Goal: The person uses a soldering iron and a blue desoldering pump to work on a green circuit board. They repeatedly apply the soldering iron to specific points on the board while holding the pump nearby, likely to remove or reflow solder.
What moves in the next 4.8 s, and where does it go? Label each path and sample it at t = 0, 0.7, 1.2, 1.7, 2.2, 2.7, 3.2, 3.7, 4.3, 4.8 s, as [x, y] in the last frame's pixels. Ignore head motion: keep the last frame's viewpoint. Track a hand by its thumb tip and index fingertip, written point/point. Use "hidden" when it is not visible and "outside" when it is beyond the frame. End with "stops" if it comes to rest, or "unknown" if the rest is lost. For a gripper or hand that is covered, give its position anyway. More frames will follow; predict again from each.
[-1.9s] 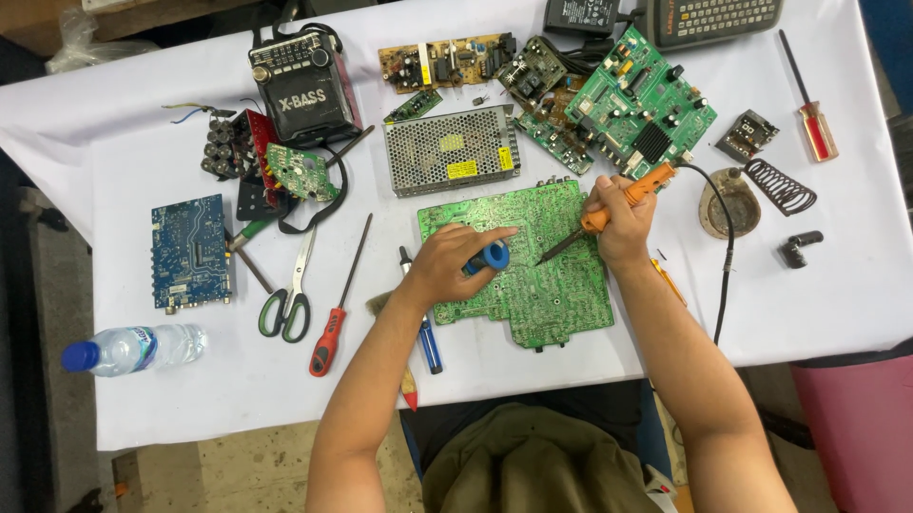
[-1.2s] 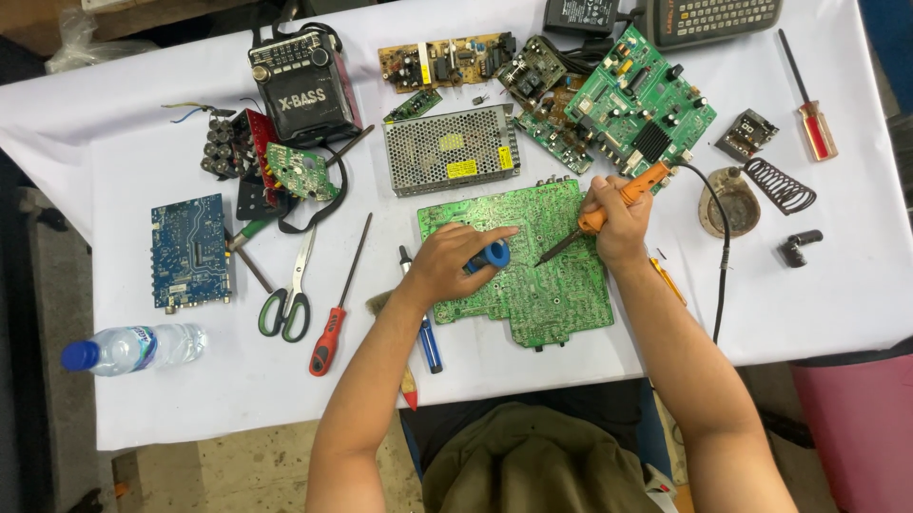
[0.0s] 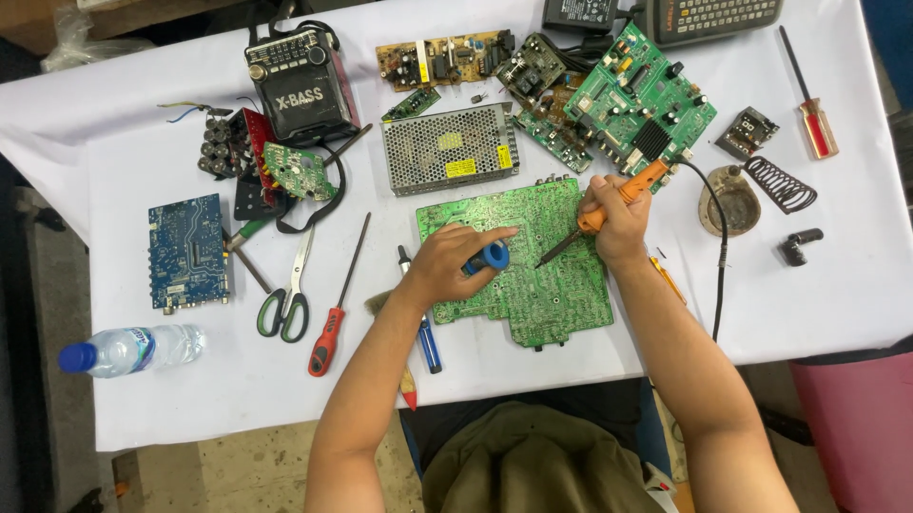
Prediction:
right hand: [594, 177]/[588, 211] [595, 177]/[589, 211] [586, 180]/[584, 212] [587, 180]/[585, 213] [589, 179]/[586, 213] [588, 180]/[584, 212] [588, 180]/[585, 214] [583, 181]/[582, 216] [579, 185]/[577, 219] [576, 188]/[576, 221]

